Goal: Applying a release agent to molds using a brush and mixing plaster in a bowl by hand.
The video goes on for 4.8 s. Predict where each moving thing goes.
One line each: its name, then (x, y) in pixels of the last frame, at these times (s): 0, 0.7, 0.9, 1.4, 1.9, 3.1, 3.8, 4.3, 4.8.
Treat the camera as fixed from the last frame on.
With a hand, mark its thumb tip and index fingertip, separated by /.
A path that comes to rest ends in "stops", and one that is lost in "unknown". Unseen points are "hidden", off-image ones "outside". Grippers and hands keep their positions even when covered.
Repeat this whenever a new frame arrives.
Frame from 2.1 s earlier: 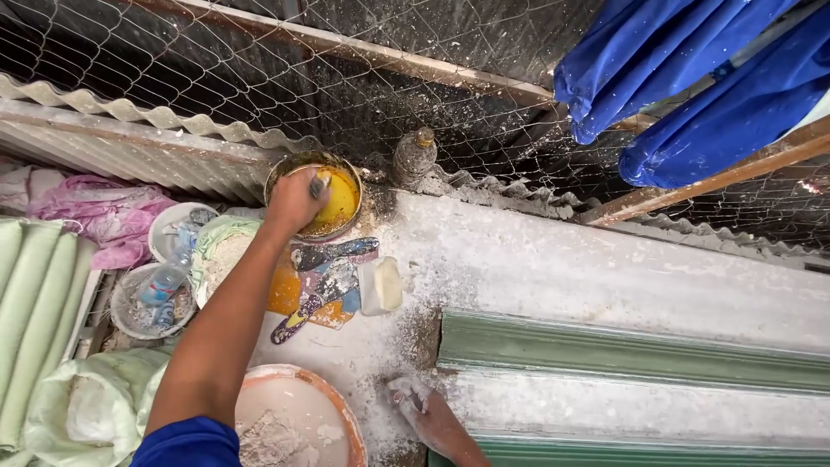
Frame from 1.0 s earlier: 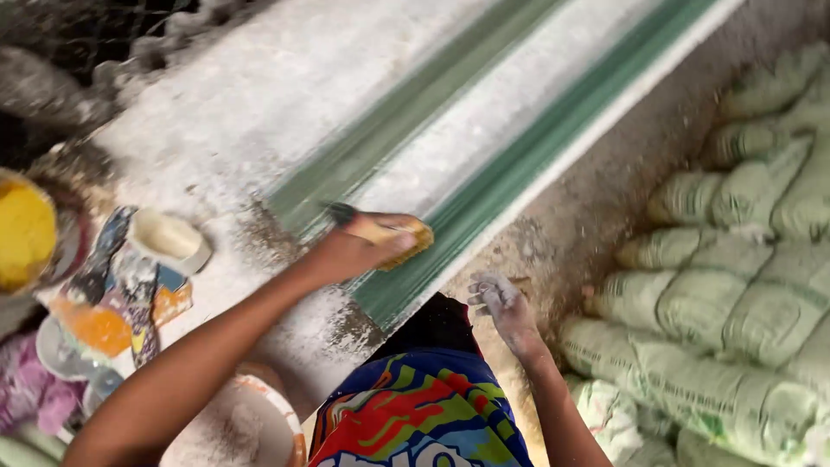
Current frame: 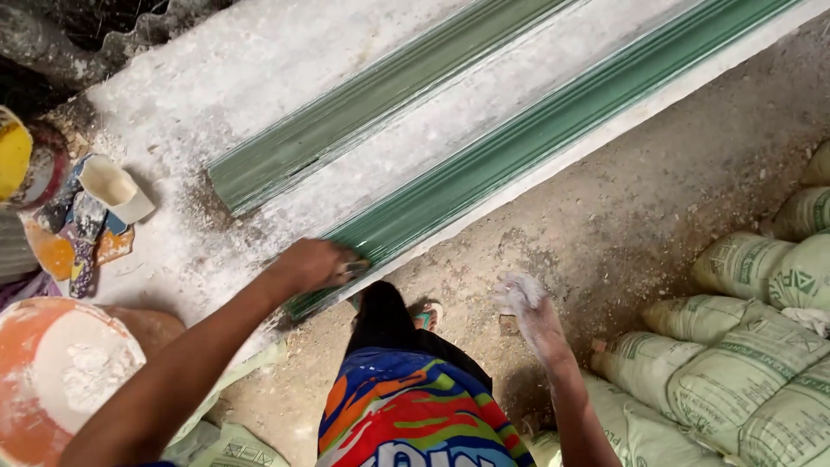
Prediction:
wide paintbrush with wooden handle and yellow ferrule: (345, 267) (622, 103) (690, 61) outside outside outside outside (630, 79) (496, 155)
left hand: (352, 277)/(352, 266) (616, 109)/(613, 104) (683, 66)/(677, 63) outside outside outside outside (618, 101)/(638, 52) (500, 157)/(500, 134)
right hand: (509, 284)/(500, 270) (680, 161)/(660, 163) (756, 121)/(731, 123) outside outside outside outside (737, 104)/(709, 112) (636, 212)/(614, 211)

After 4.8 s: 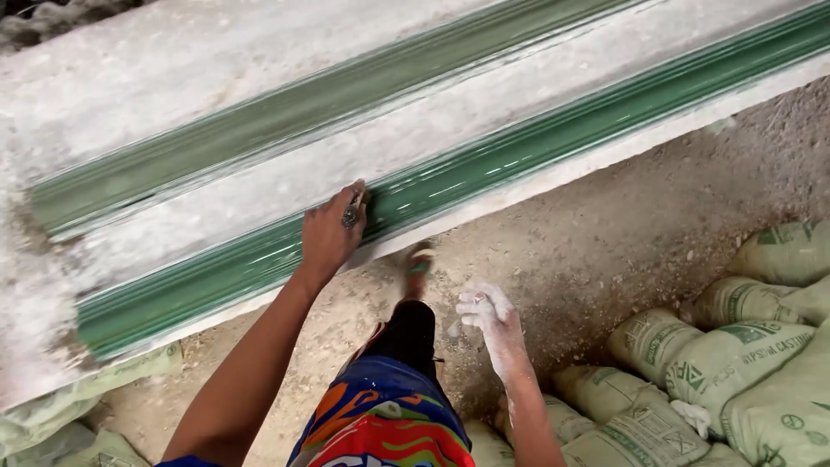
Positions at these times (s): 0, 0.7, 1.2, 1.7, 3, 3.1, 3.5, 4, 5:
wide paintbrush with wooden handle and yellow ferrule: (355, 208) (55, 344) (175, 300) (395, 205) outside outside outside outside (608, 409)
left hand: (361, 210)/(361, 187) (64, 342)/(64, 313) (188, 295)/(184, 273) (405, 201)/(400, 184) outside outside outside outside (595, 409)/(586, 398)
right hand: (479, 292)/(469, 284) (259, 329)/(268, 318) (315, 319)/(325, 315) (485, 260)/(473, 259) outside outside outside outside (572, 198)/(576, 190)

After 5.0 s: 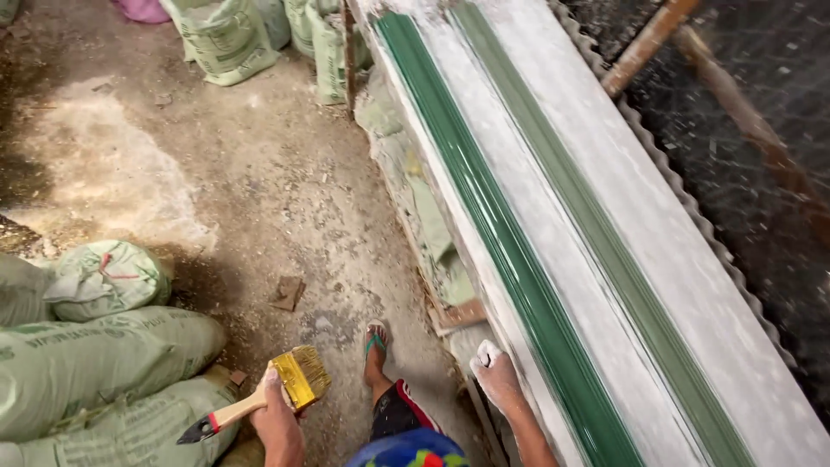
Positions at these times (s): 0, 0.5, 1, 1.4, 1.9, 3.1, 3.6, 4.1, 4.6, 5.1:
wide paintbrush with wooden handle and yellow ferrule: (266, 396) (254, 220) outside outside outside outside (452, 21) (501, 106) (578, 235) (671, 411)
left hand: (271, 375)/(277, 378) (253, 199)/(256, 225) outside outside outside outside (454, 10)/(448, 13) (498, 102)/(498, 100) (577, 235)/(576, 235) (671, 409)/(671, 413)
right hand: (478, 365)/(487, 365) (423, 229)/(429, 225) (381, 78)/(379, 81) (416, 49)/(413, 47) (449, 43)/(443, 50) (459, 69)/(460, 83) (482, 133)/(486, 165) (482, 130)/(488, 152) (509, 178)/(510, 187) (606, 384)/(608, 393)

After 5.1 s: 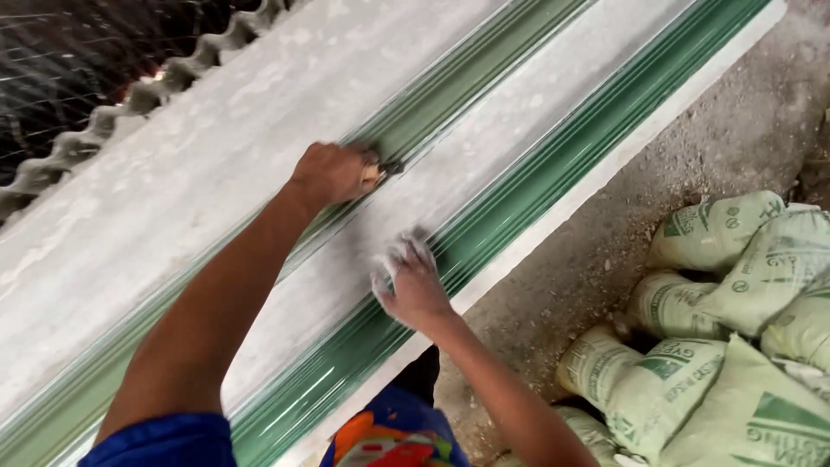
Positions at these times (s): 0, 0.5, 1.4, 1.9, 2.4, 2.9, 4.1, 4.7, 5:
wide paintbrush with wooden handle and yellow ferrule: (373, 173) (537, 43) outside outside outside (379, 116) outside outside (11, 457)
left hand: (373, 179)/(375, 166) (534, 47)/(526, 41) outside outside outside (382, 130)/(380, 99) outside outside (8, 450)/(55, 456)
right hand: (372, 277)/(380, 260) (553, 105)/(551, 96) outside outside (608, 36)/(606, 20) (434, 214)/(431, 191) (161, 441)/(184, 406) outside/(115, 461) (165, 445)/(180, 421)

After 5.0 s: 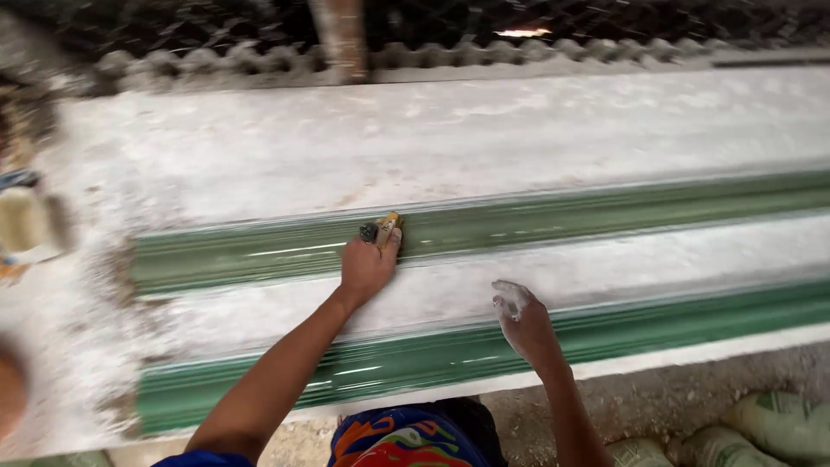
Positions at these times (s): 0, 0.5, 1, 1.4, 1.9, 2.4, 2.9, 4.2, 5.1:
wide paintbrush with wooden handle and yellow ferrule: (384, 231) (628, 196) (794, 179) outside outside outside outside outside outside
left hand: (404, 226)/(393, 250) (628, 205)/(605, 212) (788, 189)/(762, 189) outside outside outside outside outside outside
right hand: (495, 297)/(491, 286) (754, 316)/(740, 302) outside outside outside outside outside outside/(249, 460) (115, 288)/(118, 283)

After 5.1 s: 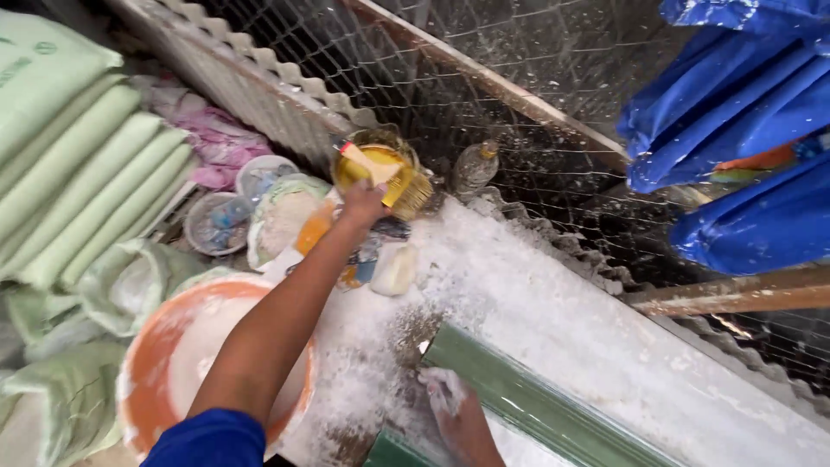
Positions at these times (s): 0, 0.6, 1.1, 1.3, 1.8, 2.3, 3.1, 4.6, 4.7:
orange plastic bowl of plaster: (214, 370) (214, 370) (233, 376) (248, 365) (246, 365) (241, 373) stops
left hand: (383, 185)/(377, 179) (332, 169)/(324, 153) (148, 397)/(169, 389) (171, 401)/(171, 379) (163, 405)/(178, 393) (157, 369)/(156, 349) stops
right hand: (429, 389)/(420, 377) (422, 399)/(418, 383) (313, 358)/(306, 343) (314, 300)/(329, 281) (294, 291)/(299, 278) (282, 312)/(303, 309) (275, 325)/(296, 332) (247, 344)/(284, 338) (230, 355)/(281, 332)

